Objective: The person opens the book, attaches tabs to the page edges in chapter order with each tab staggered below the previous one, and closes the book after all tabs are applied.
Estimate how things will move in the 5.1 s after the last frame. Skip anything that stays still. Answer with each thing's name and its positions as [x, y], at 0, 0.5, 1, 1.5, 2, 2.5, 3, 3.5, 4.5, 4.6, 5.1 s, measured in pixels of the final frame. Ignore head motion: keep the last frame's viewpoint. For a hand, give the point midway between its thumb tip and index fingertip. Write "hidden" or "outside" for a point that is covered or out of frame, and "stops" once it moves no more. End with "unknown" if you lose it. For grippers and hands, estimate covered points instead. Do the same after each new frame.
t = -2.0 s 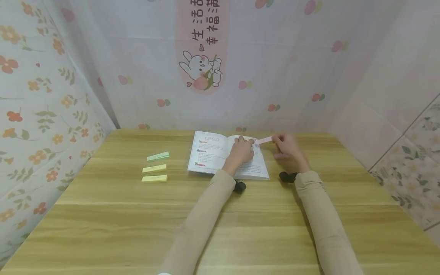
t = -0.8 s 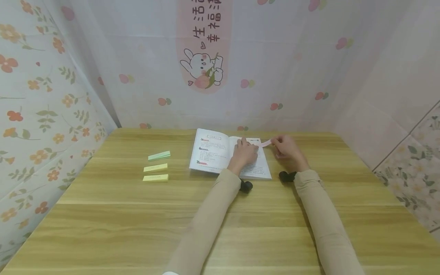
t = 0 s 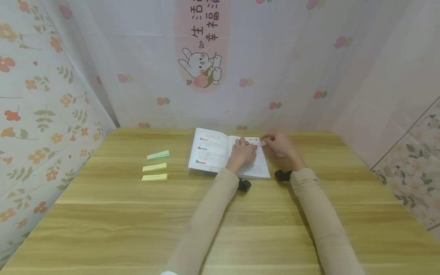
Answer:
left hand: [259, 148] [258, 148] [258, 149] [258, 149] [257, 150] [253, 143] [244, 141] [233, 144] [219, 156] [218, 157] [214, 163]
right hand: [266, 139] [264, 146] [265, 146] [265, 147] [266, 146] [264, 139] [258, 136] [254, 143] [250, 163] [251, 165] [256, 168]

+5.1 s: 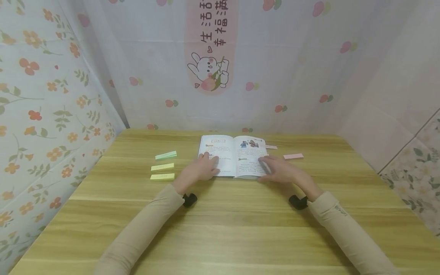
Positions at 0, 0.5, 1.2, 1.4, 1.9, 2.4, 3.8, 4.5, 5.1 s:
single pink sticky tab: [271, 147] [271, 147] [271, 149] [271, 149] [270, 148] [270, 131] hidden [224, 114] [216, 115]
left hand: [221, 164] [220, 166] [221, 166] [221, 166] [221, 167] [221, 167] [220, 156] [227, 137] [222, 137]
right hand: [261, 169] [261, 169] [259, 167] [259, 166] [257, 159] [257, 157] [244, 146] [233, 154] [229, 158]

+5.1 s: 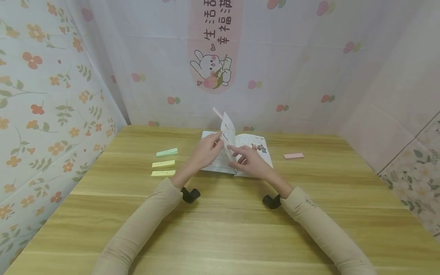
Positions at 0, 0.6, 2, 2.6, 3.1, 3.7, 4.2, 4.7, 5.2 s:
single pink sticky tab: [218, 113] [216, 114] [197, 135] [194, 142] stops
left hand: [224, 135] [219, 139] [205, 159] [216, 161] stops
right hand: [231, 156] [233, 158] [231, 162] [229, 164] [236, 171] [237, 171] [234, 161] [233, 158] [231, 145]

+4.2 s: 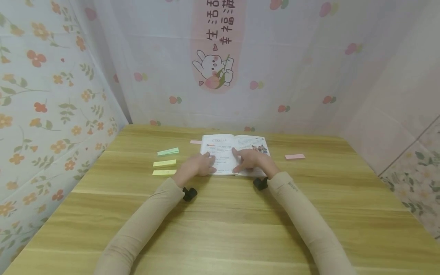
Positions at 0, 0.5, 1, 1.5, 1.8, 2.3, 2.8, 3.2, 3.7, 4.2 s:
right hand: [235, 161] [235, 157] [232, 145] [231, 145] [231, 145] [232, 150] [233, 156] stops

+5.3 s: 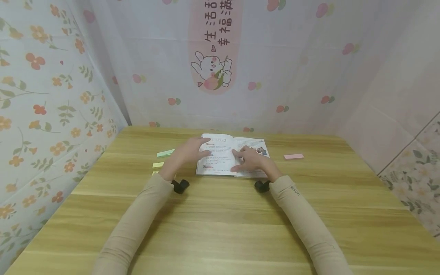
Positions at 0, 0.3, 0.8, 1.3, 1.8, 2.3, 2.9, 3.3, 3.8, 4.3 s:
green sticky tab pad: [166, 154] [166, 154] [166, 154] [166, 154] [166, 154] [166, 154] [168, 153] [168, 152] [170, 147] [174, 139]
left hand: [212, 146] [207, 142] [196, 138] [184, 137] [174, 142] [165, 151] [164, 156] [164, 156] [163, 152] [169, 142]
right hand: [234, 160] [234, 160] [234, 159] [234, 160] [234, 160] [234, 159] [234, 159] [234, 160] [235, 158] [238, 151]

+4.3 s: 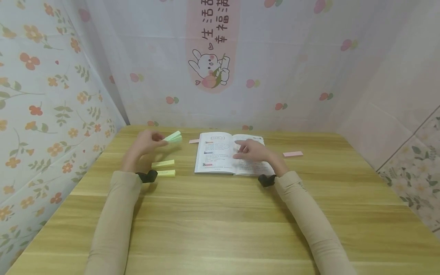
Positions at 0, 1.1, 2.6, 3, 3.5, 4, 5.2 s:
green sticky tab pad: [172, 138] [195, 124] [217, 135] [217, 136] [217, 134] [220, 130] [243, 132]
single green sticky tab: hidden hidden [219, 131] [219, 132] [218, 131] [224, 126] [258, 110]
left hand: [167, 141] [189, 129] [214, 136] [215, 137] [214, 135] [216, 132] [239, 133]
right hand: [237, 149] [237, 129] [231, 130] [230, 132] [231, 131] [240, 126] [275, 108]

